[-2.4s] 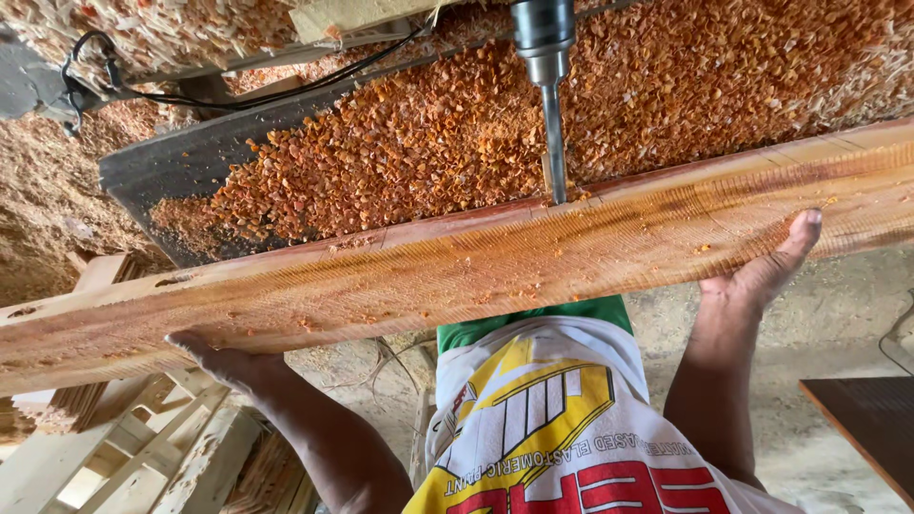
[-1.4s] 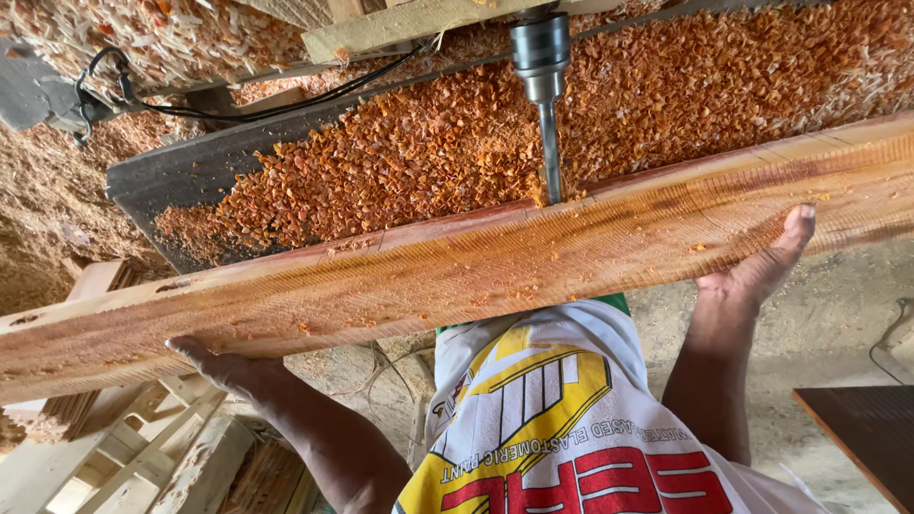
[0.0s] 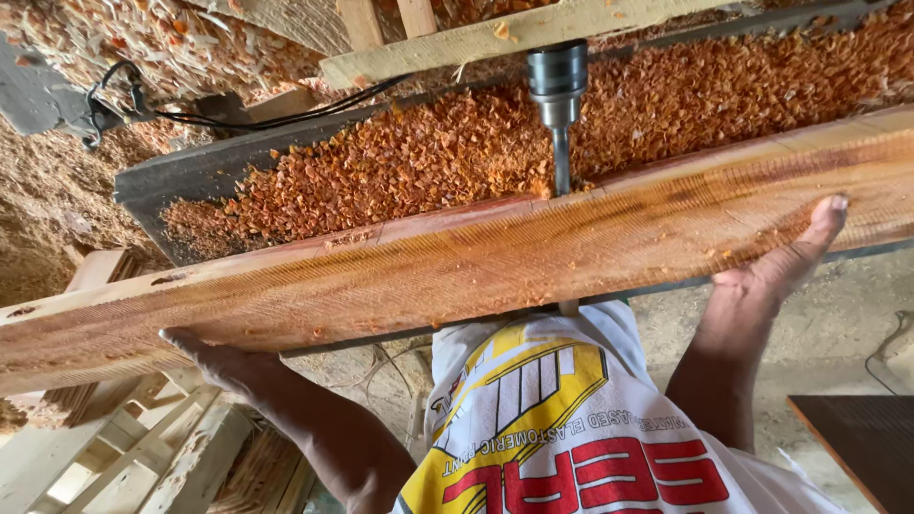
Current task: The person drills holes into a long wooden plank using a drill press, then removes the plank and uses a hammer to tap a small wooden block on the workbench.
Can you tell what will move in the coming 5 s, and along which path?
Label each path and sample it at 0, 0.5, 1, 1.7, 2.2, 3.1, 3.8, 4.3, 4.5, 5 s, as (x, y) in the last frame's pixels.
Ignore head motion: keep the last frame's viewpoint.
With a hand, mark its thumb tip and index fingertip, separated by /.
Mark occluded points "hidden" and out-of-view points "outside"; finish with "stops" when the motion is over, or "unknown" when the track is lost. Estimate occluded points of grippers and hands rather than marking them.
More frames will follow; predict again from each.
long reddish wooden plank: (464, 263) (460, 257) (456, 294) (447, 270) (453, 287) (454, 264) (454, 283) (461, 255) (460, 260) (461, 291)
left hand: (162, 346)/(178, 332) (90, 368)/(102, 342) (96, 371)/(120, 326) (107, 374)/(132, 326) (103, 363)/(130, 319) (121, 356)/(152, 327) (127, 347)/(117, 330) (140, 363)/(131, 327) (147, 362)/(123, 325) (162, 336)/(107, 324)
right hand: (842, 201)/(835, 204) (847, 204)/(831, 188) (799, 283)/(778, 255) (841, 206)/(838, 192) (798, 280)/(773, 246) (828, 225)/(806, 196) (787, 282)/(756, 244) (828, 206)/(809, 191) (820, 230)/(808, 203) (776, 292)/(749, 263)

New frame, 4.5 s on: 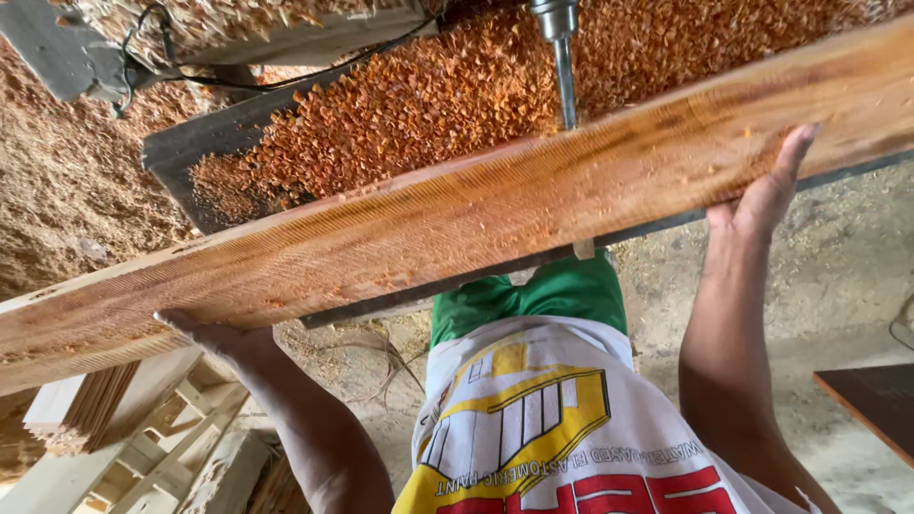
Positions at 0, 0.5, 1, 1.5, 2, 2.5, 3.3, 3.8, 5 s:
long reddish wooden plank: (474, 211) (478, 243) (477, 227) (479, 214) (486, 214) (481, 227) (484, 223) stops
left hand: (178, 341)/(152, 314) (193, 308)/(138, 307) (158, 342)/(135, 316) (143, 342)/(160, 320) (126, 368)/(149, 330) (110, 364)/(149, 330) (86, 355)/(127, 337) (76, 353)/(123, 337) (76, 342)/(106, 341)
right hand: (812, 138)/(797, 128) (781, 212)/(751, 201) (800, 171)/(764, 151) (870, 121)/(854, 145) outside/(913, 99) outside/(901, 99) outside outside outside

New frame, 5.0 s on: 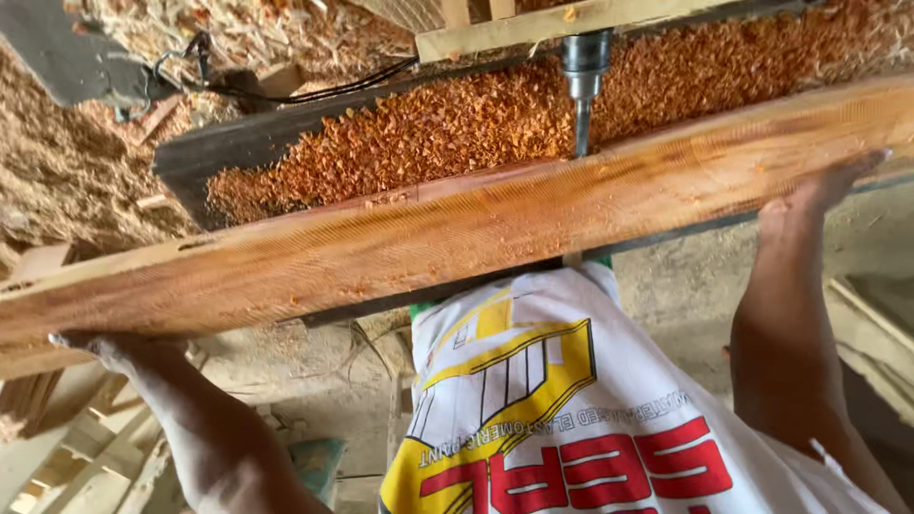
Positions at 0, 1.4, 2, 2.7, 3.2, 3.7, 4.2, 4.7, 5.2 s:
left hand: (60, 324)/(81, 319) (36, 304)/(56, 315) (61, 304)/(60, 324) (172, 321)/(89, 316) (177, 326)/(93, 318) (194, 329)/(110, 330) (169, 319)/(80, 315) (177, 318)/(92, 312) (152, 307)/(59, 306)
right hand: (889, 149)/(885, 152) (883, 170)/(847, 129) (910, 147)/(873, 82) (909, 146)/(862, 96) (883, 157)/(844, 106) outside/(867, 86) (882, 155)/(838, 104) (909, 144)/(859, 116) (872, 161)/(835, 123)

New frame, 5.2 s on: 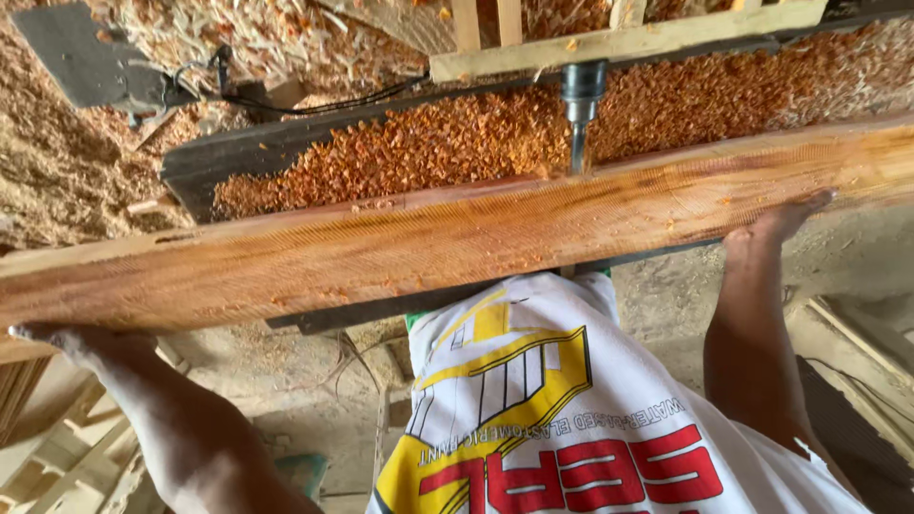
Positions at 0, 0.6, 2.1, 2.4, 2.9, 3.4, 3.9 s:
long reddish wooden plank: (483, 233) (486, 229) (464, 238) (459, 229) stops
left hand: (147, 304)/(53, 300) (141, 289)/(47, 316) (167, 308)/(120, 329) (172, 157)/(121, 146) (118, 95)/outside (150, 99)/(146, 18) (171, 162)/(149, 152)
right hand: (850, 189)/(816, 153) (874, 178)/(830, 125) (837, 192)/(790, 161) (709, 245)/(659, 268) (599, 278)/(583, 300) (577, 339)/(571, 343) (567, 318)/(560, 325)

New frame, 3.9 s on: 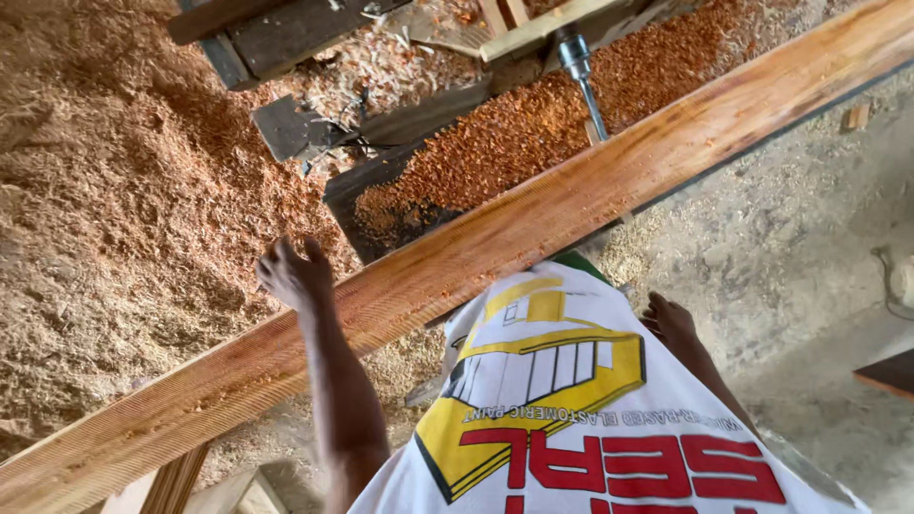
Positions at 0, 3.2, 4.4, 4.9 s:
long reddish wooden plank: (521, 226) (525, 200) (509, 197) (507, 200)
left hand: (307, 236)/(290, 240) (395, 242)/(388, 257) (407, 229)/(349, 236) (407, 231)/(349, 237)
right hand: (648, 289)/(647, 303) (684, 225)/(687, 232) (676, 133)/(661, 144) (676, 131)/(663, 143)

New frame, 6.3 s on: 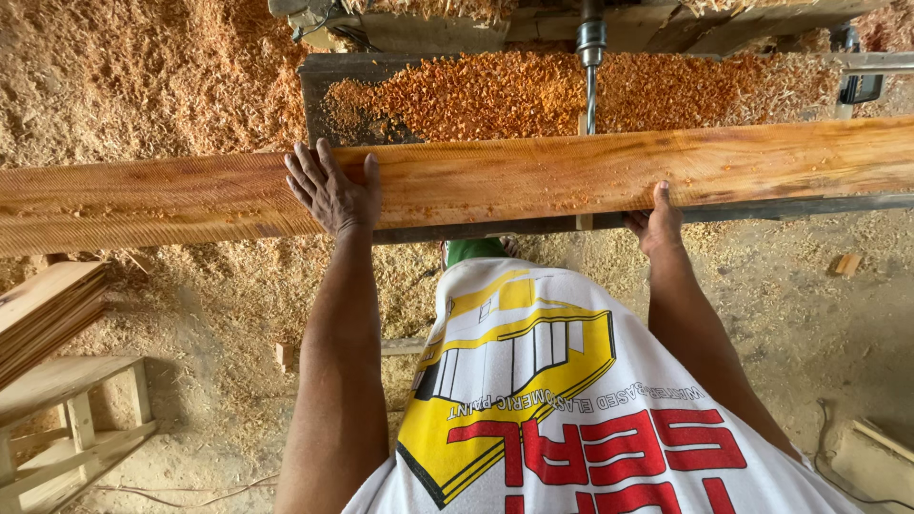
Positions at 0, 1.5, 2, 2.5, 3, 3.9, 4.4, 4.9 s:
long reddish wooden plank: (488, 180) (494, 184) (491, 213) (505, 219) (465, 231) (449, 245) (472, 254) (473, 265)
left hand: (371, 154)/(315, 137) (377, 156)/(318, 140) (392, 178)/(345, 169) (387, 193)/(350, 171) (181, 191)/(155, 212) (190, 218)/(159, 244) (246, 257)/(223, 296) (281, 264)/(261, 301)
right hand: (664, 173)/(649, 188) (671, 171)/(652, 174) (667, 201)/(651, 197) (662, 225)/(643, 243) (581, 247)/(546, 246) (570, 238)/(550, 246) (610, 234)/(592, 246) (627, 232)/(612, 238)

